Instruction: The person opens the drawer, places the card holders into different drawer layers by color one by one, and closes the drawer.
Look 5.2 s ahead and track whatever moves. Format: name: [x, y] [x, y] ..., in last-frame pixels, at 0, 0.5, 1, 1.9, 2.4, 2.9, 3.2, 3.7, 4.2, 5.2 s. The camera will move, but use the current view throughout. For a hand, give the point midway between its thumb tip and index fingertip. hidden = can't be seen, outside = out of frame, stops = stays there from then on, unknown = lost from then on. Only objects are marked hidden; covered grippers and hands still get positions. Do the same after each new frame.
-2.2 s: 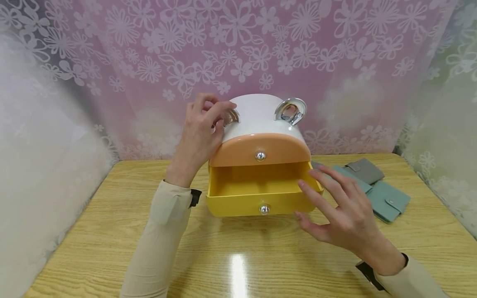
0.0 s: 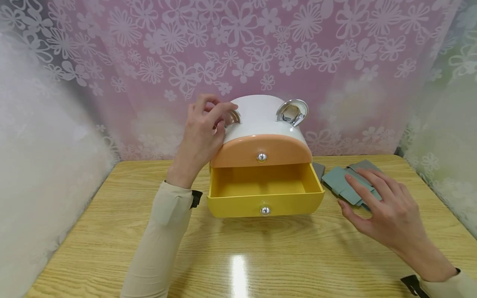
teal card holder: [347, 185] [347, 185] [346, 184] [353, 179] [357, 179] [355, 180] [356, 181] [357, 181] [361, 180] [361, 176]
right hand: [348, 190] [348, 193] [346, 195] [359, 185] [361, 185] [364, 183] [365, 183] [369, 186] [375, 186] [378, 184]

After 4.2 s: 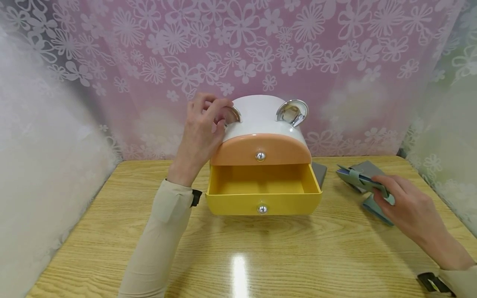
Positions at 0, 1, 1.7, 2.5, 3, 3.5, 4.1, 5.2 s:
teal card holder: [363, 180] [363, 177] [359, 174] [356, 173] [353, 172] [348, 173] [339, 174] [327, 173]
right hand: [377, 187] [381, 185] [380, 184] [378, 182] [376, 183] [370, 187] [364, 186] [354, 189]

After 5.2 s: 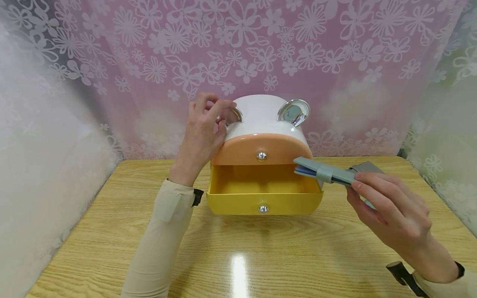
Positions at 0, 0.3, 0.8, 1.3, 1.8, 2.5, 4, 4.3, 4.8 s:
teal card holder: [329, 173] [321, 173] [308, 173] [298, 173] [288, 177] [278, 182] [277, 185] stops
right hand: [356, 189] [349, 190] [337, 189] [325, 189] [316, 189] [302, 192] [292, 193] [293, 192] [302, 193]

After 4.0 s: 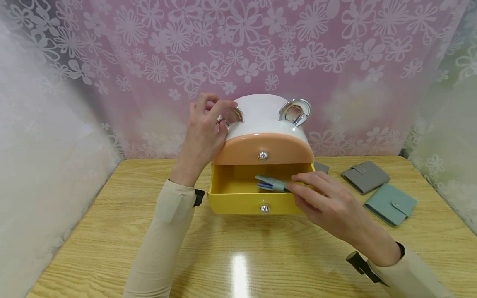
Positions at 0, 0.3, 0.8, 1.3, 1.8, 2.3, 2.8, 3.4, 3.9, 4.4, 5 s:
right hand: [294, 193] [295, 192] [303, 192] [317, 190] [328, 187] [337, 187] [343, 187] [346, 188] [353, 189] [357, 195] [364, 202]

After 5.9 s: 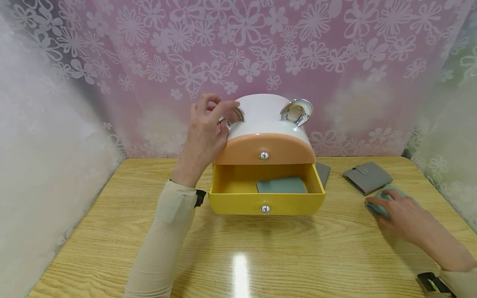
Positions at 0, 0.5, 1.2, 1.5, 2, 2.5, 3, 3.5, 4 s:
teal card holder: [387, 202] [383, 201] [383, 198] [383, 197] [379, 198] [378, 199] [373, 198] [371, 198] [364, 185]
right hand: [376, 210] [374, 208] [382, 200] [385, 197] [385, 194] [386, 199] [383, 198] [382, 199] [386, 193]

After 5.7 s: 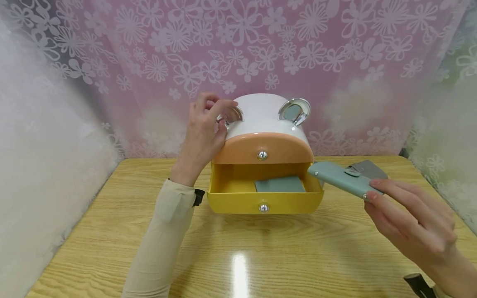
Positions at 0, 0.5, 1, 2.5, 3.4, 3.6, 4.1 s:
teal card holder: hidden hidden [323, 181] [293, 180] [284, 179] [283, 179] [276, 177]

